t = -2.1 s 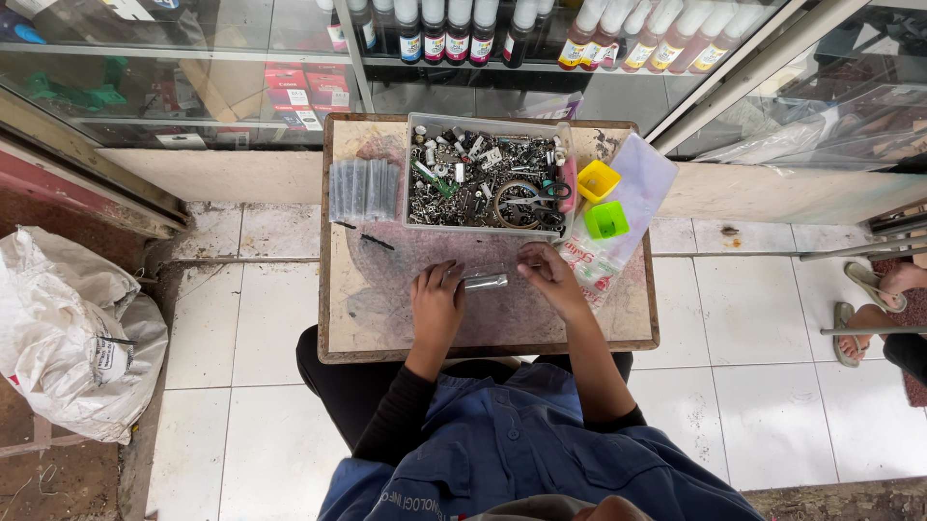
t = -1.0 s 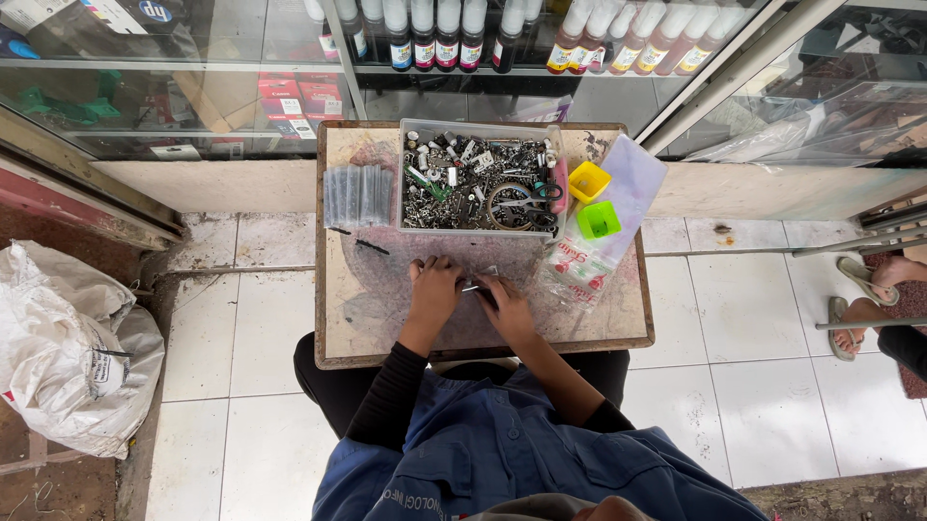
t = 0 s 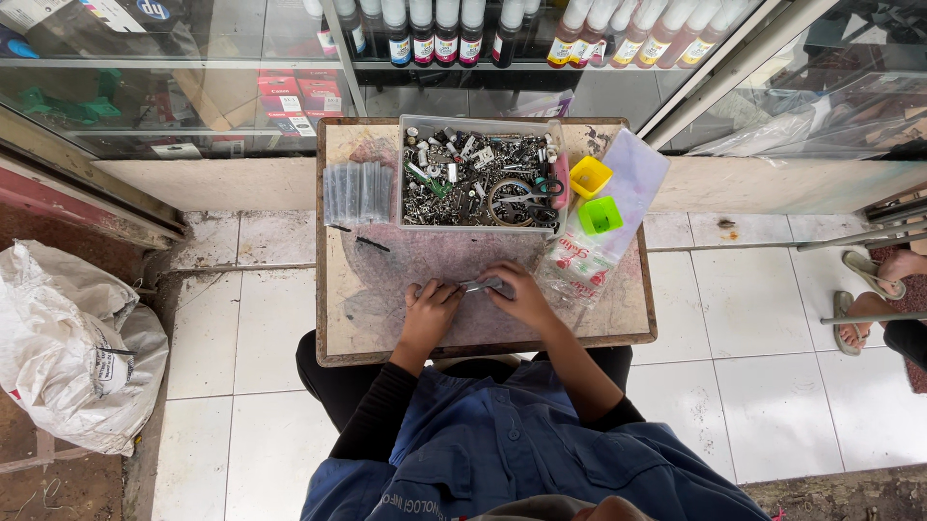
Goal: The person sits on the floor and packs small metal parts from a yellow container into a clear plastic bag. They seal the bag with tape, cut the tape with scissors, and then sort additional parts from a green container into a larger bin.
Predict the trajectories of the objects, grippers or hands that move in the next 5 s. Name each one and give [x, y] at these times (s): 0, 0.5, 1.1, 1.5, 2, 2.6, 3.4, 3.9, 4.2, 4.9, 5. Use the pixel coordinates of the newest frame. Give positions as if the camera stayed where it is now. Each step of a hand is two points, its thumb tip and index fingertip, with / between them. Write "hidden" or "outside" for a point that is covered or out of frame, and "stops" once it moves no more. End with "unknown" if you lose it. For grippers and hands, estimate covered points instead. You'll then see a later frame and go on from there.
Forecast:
small clear plastic packet of metal parts: [478, 285] [478, 285] [475, 283] [472, 285] [471, 286] [469, 286] [465, 280] [459, 291] [464, 293] stops
left hand: [457, 294]/[463, 291] [456, 294]/[462, 292] [455, 295]/[462, 292] [456, 295]/[462, 293] [456, 292]/[461, 292] [456, 289]/[461, 285] [481, 288]/[474, 282] [463, 284]/[461, 285] [463, 286]/[459, 285] [470, 291]/[468, 289] [463, 288]/[462, 287]
right hand: [486, 286]/[480, 276] [481, 298]/[479, 283] [470, 295]/[478, 280] [473, 281]/[472, 263] [474, 288]/[474, 285] [474, 291]/[475, 284] [472, 299]/[470, 296] [468, 311]/[468, 308] stops

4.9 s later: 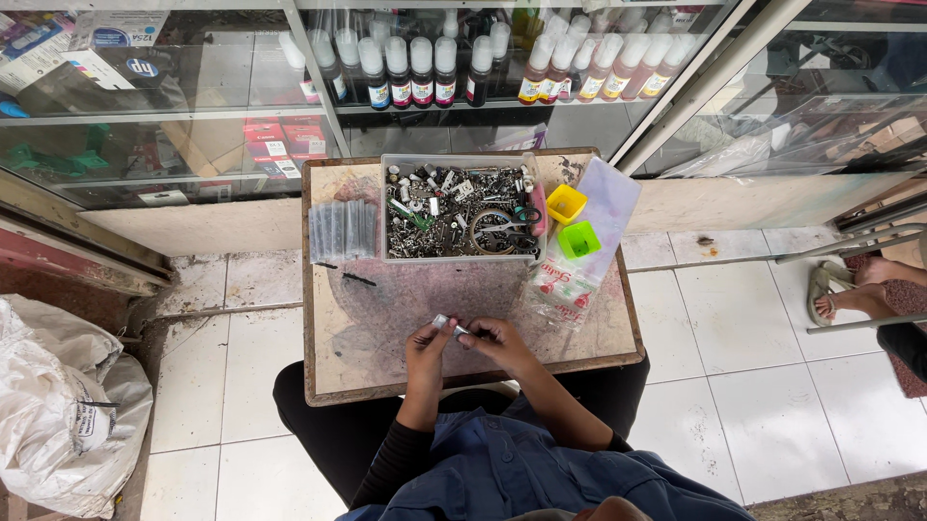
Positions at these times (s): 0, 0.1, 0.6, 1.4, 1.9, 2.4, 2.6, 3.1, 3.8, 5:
small clear plastic packet of metal parts: [453, 327] [454, 327] [453, 344] [461, 334] [467, 334] [467, 339] [470, 339] [461, 322] [312, 246] [318, 228]
left hand: [456, 320]/[454, 318] [449, 318]/[448, 317] [373, 323]/[428, 283] [465, 345]/[465, 341] [460, 337]/[460, 338] [469, 339]/[466, 351] [473, 340]/[471, 353] [450, 325]/[448, 325] [308, 240]/[301, 240] [307, 216]/[307, 200]
right hand: [458, 334]/[460, 338] [455, 340]/[457, 342] [474, 341]/[478, 355] [473, 329]/[471, 326] [469, 335]/[471, 336] [467, 334]/[465, 337] [471, 337]/[469, 335] [480, 323]/[486, 323] [507, 317]/[496, 301] [517, 335]/[501, 325]

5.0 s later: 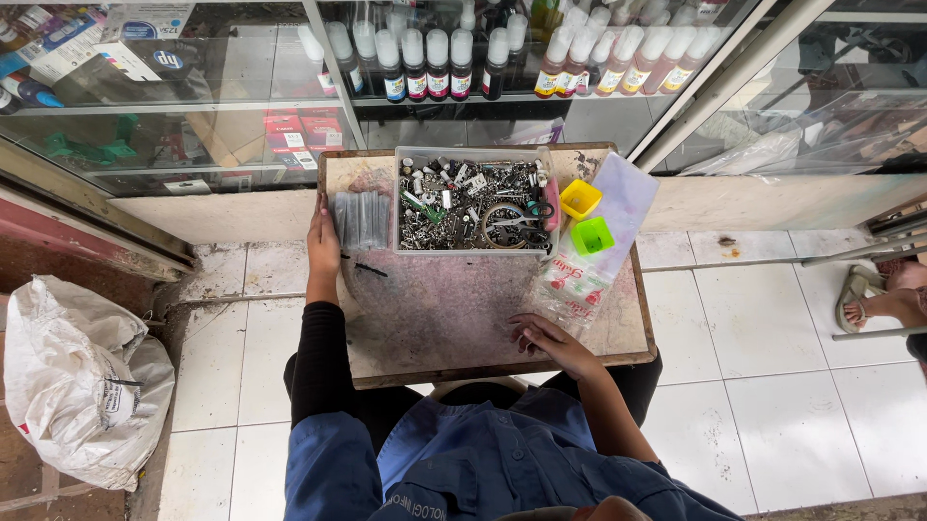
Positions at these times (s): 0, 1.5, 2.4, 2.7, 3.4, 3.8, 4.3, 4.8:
green square plastic cup: [591, 236] [591, 236] [591, 237] [540, 271] [461, 308] stops
left hand: [322, 206]/[323, 190] [328, 240]/[319, 221] [397, 323]/[396, 306] [443, 326]/[425, 299] [467, 327]/[442, 284] stops
right hand: [526, 330]/[511, 319] [550, 314]/[537, 309] [576, 252]/[624, 219] [528, 297]/[566, 259] [477, 240]/[470, 237] [478, 242]/[475, 243] [516, 236]/[515, 205] [522, 226]/[528, 205]

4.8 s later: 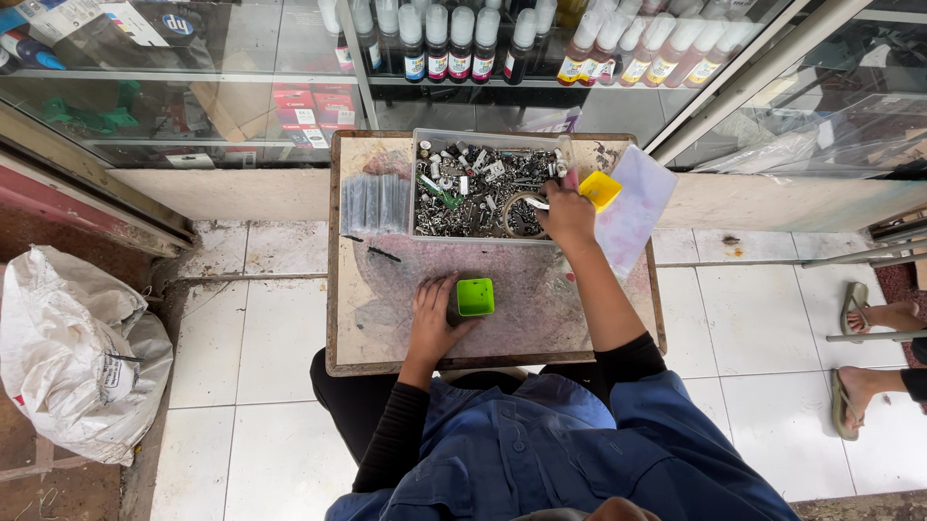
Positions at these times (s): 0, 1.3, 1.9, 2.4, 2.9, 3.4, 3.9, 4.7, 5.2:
black-handled scissors: [542, 204] [377, 308] [383, 300] [390, 295] [389, 296] [388, 294] [386, 296] [382, 306] [382, 306]
roll of tape: [523, 214] [367, 333] [372, 323] hidden hidden hidden hidden [369, 326] [369, 326]
clump of small metal screws and parts: hidden hidden hidden hidden hidden hidden [542, 204] [506, 283] [486, 295]
left hand: [481, 322]/[457, 272] [338, 313]/[342, 306] [353, 301]/[335, 298] [400, 307]/[379, 286] [400, 308]/[380, 286] [398, 308]/[379, 286] [396, 308]/[378, 288] [485, 272]/[499, 272] [484, 295]/[484, 285]
right hand: [537, 215]/[544, 194] [553, 269]/[546, 264] [546, 242]/[541, 238] [550, 239]/[546, 233] [511, 230]/[515, 221] [515, 229]/[510, 221] [539, 204]/[539, 199] [512, 267]/[513, 268] [498, 290]/[501, 285]

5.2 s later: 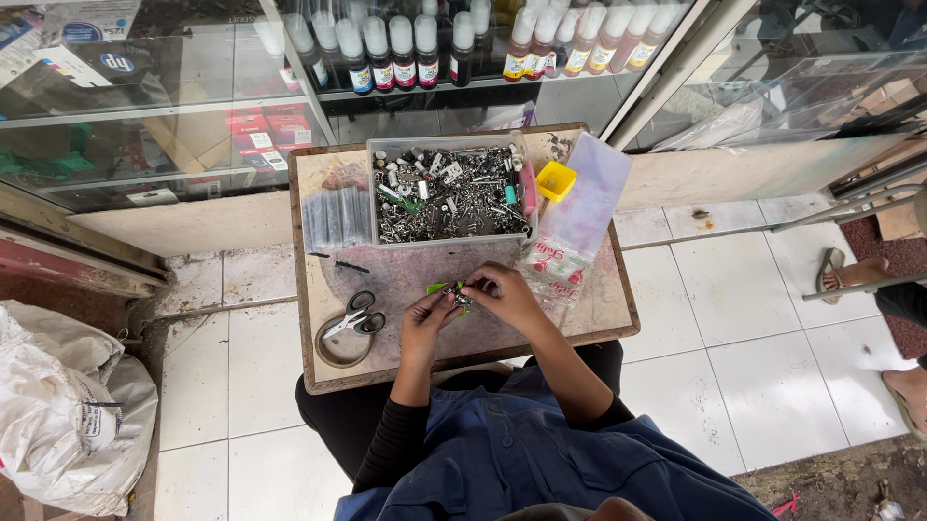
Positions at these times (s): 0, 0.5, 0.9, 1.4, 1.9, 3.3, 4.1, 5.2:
clump of small metal screws and parts: [455, 295] [405, 309] [414, 307] [426, 305] [425, 305] [431, 328] [453, 313] [446, 307]
left hand: [453, 295]/[452, 286] [395, 310]/[395, 305] [405, 308]/[407, 303] [417, 306]/[418, 298] [415, 306]/[416, 300] [421, 314]/[421, 317] [446, 304]/[447, 305] [436, 297]/[439, 299]
right hand: [464, 289]/[467, 283] [510, 255]/[517, 243] [449, 292]/[447, 290] [442, 312]/[437, 307] [440, 313]/[441, 286] [440, 331]/[429, 304] [460, 299]/[461, 296] [455, 292]/[453, 291]

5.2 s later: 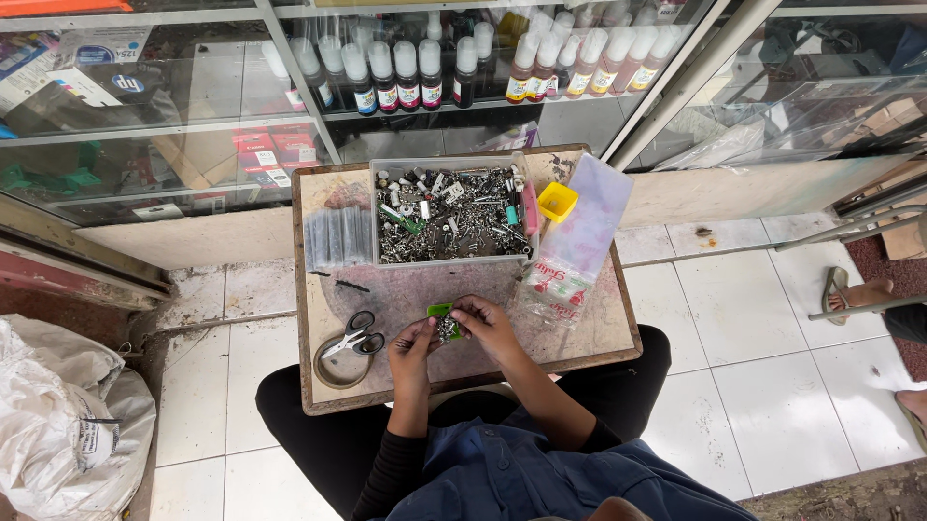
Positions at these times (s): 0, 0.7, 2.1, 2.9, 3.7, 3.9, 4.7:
clump of small metal screws and parts: [445, 327] [442, 324] [430, 324] [436, 326] [430, 329] [439, 331] [416, 329]
left hand: [435, 317]/[438, 318] [430, 313]/[433, 315] [415, 318]/[422, 317] [422, 318]/[428, 316] [416, 321]/[422, 320] [428, 322]/[431, 321] [405, 321]/[407, 320]
right hand: [454, 312]/[452, 310] [457, 304]/[454, 306] [441, 318]/[437, 311] [446, 319]/[446, 312] [469, 260]/[465, 253] [447, 300]/[450, 316] [472, 285]/[460, 286]

